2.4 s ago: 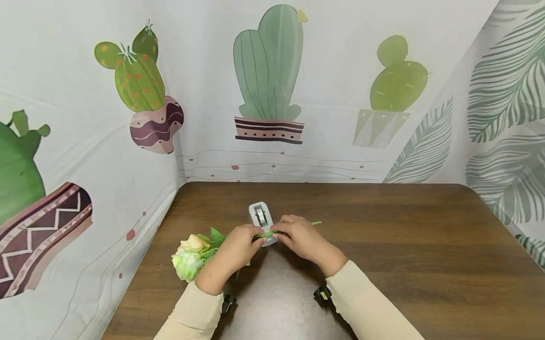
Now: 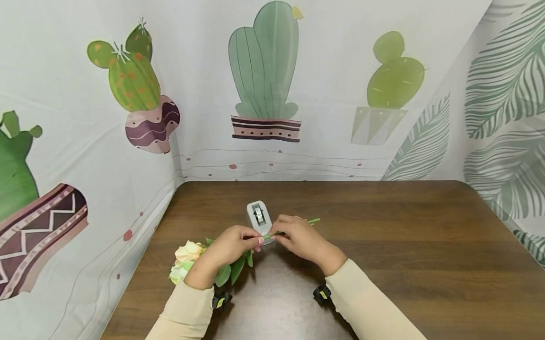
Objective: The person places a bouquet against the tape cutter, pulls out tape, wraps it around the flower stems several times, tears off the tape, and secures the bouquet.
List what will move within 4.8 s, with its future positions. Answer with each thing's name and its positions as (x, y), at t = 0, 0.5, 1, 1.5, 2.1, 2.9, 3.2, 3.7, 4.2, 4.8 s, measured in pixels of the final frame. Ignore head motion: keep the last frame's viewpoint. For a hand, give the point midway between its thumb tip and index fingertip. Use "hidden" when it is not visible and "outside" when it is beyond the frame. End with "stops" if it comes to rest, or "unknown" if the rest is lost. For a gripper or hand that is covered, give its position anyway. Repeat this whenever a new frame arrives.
bouquet of pale roses: (209, 253) (208, 250) (208, 250) (208, 252) (215, 266) (213, 263) (211, 259) (207, 252) stops

